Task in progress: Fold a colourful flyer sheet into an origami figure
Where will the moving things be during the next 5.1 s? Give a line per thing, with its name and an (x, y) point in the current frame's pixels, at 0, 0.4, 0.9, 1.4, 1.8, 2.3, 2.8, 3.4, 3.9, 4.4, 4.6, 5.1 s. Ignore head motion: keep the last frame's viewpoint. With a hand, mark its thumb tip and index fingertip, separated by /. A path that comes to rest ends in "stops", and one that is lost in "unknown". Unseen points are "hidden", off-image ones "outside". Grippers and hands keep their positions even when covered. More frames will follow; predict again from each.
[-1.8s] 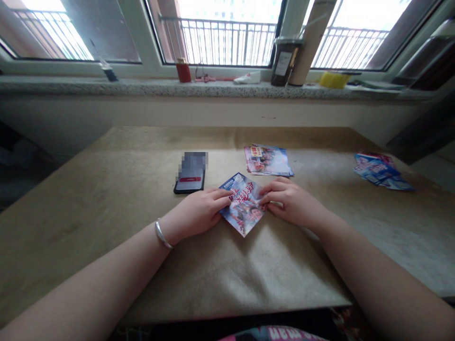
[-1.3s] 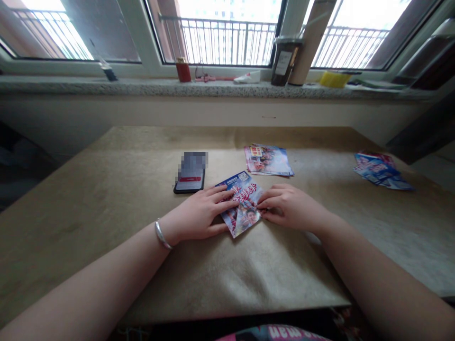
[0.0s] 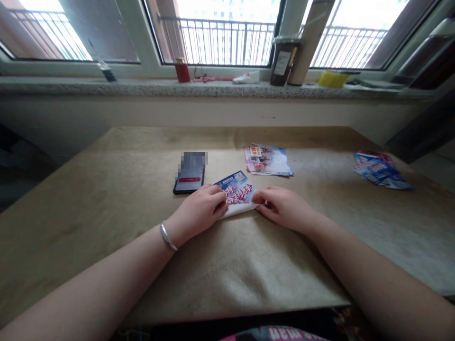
colourful flyer sheet: (237, 194) (237, 195) (236, 195) (237, 193) (239, 192) (240, 189) stops
left hand: (229, 204)/(225, 207) (227, 204)/(222, 205) (226, 201)/(222, 203) (228, 207)/(227, 205) (227, 213)/(229, 207) (227, 207)/(230, 200) (224, 207)/(230, 201) (224, 206)/(227, 204) (230, 215)/(232, 201) (236, 219)/(237, 200) (238, 220)/(238, 199) (239, 224)/(243, 199)
right hand: (260, 208)/(253, 204) (257, 212)/(251, 213) (255, 208)/(248, 210) (258, 207)/(249, 208) (259, 206)/(250, 206) (259, 202)/(252, 202) (261, 203)/(253, 204) (258, 202)/(251, 202) stops

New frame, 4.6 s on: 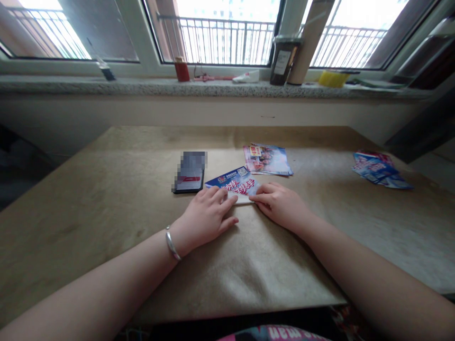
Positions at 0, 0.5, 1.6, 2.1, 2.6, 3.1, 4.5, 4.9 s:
left hand: (238, 220)/(238, 199) (240, 224)/(243, 199) (242, 227)/(245, 200) (241, 227)/(245, 199) (242, 227)/(249, 202) (242, 228)/(246, 206) (242, 228)/(246, 206) unknown
right hand: (256, 202)/(249, 201) (256, 202)/(250, 203) (257, 203)/(255, 205) (257, 202)/(254, 205) (258, 204)/(253, 207) (258, 206)/(251, 209) (267, 205)/(264, 209) (276, 202)/(271, 208)

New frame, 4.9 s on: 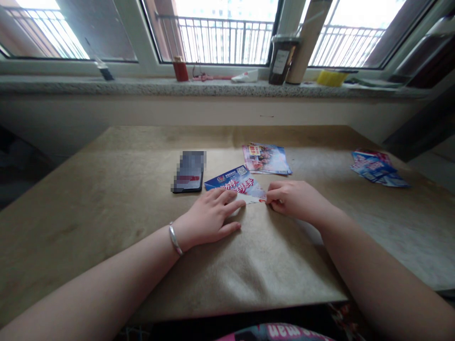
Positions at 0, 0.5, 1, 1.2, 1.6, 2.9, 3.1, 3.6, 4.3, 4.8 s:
right hand: (275, 201)/(270, 206) (280, 201)/(277, 206) (277, 200)/(271, 204) (276, 200)/(269, 205) (281, 201)/(277, 207) (255, 206)/(252, 208) stops

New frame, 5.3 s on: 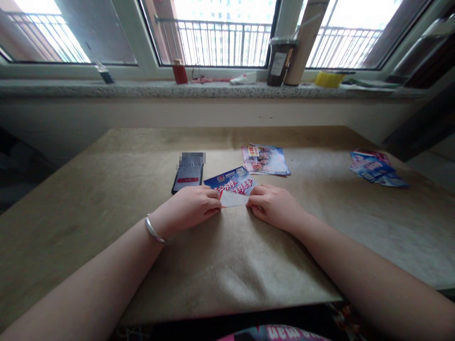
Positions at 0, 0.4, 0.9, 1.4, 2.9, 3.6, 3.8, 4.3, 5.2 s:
colourful flyer sheet: (236, 188) (236, 188) (237, 189) (239, 189) (239, 199) (240, 198) (239, 199) (239, 196) (246, 198)
left hand: (219, 208)/(218, 211) (215, 209)/(216, 214) (220, 209)/(225, 209) (222, 216)/(225, 211) (227, 216)/(233, 197) (225, 214)/(234, 197) (224, 209)/(232, 196) (225, 215)/(233, 196) (227, 213)/(238, 215)
right hand: (253, 206)/(247, 207) (254, 206)/(249, 208) (256, 205)/(251, 207) (266, 198)/(265, 200) (259, 200)/(251, 194) (257, 215)/(249, 200) (260, 218)/(249, 206) (264, 210)/(259, 214) (262, 212)/(260, 214)

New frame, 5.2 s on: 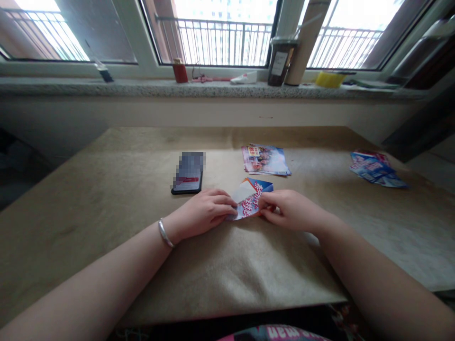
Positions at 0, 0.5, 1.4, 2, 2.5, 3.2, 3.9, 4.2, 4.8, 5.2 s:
colourful flyer sheet: (249, 199) (249, 198) (249, 196) (249, 196) (246, 194) (241, 199) (240, 201) (239, 198) stops
left hand: (229, 213)/(240, 216) (232, 215)/(238, 209) (233, 212)/(242, 211) (234, 214)/(242, 213) (234, 223)/(244, 209) (235, 223)/(245, 206) (239, 221)/(245, 207) (237, 220)/(245, 205) (240, 221)/(243, 204) (241, 220)/(242, 204)
right hand: (265, 212)/(263, 214) (261, 204)/(257, 206) (257, 196)/(256, 195) (257, 195)/(256, 194) (254, 202)/(250, 197) (248, 203)/(244, 199) (245, 204)/(240, 194) (244, 202)/(239, 193) (243, 209)/(234, 195) (241, 208)/(235, 196)

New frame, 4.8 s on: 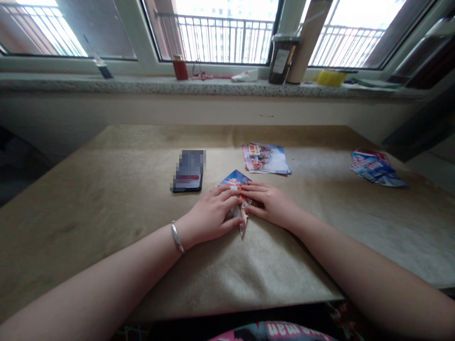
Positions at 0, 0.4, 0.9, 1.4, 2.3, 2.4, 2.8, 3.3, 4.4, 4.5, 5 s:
colourful flyer sheet: (241, 198) (240, 197) (245, 194) (247, 192) (247, 192) (247, 192) (247, 192) stops
left hand: (243, 221)/(246, 204) (244, 219)/(245, 203) (233, 208)/(241, 200) (232, 206)/(239, 199) (227, 212)/(232, 201) (227, 214)/(231, 202) (227, 215)/(233, 202) (226, 214)/(227, 200) (223, 203)/(224, 205) (223, 204)/(223, 208) (217, 206)/(218, 209)
right hand: (246, 208)/(237, 194) (244, 207)/(237, 195) (249, 203)/(250, 205) (251, 203)/(247, 202) (252, 203)/(248, 202) (252, 203)/(248, 202) (252, 203)/(248, 203) (252, 203)/(248, 202) (258, 204)/(254, 204) stops

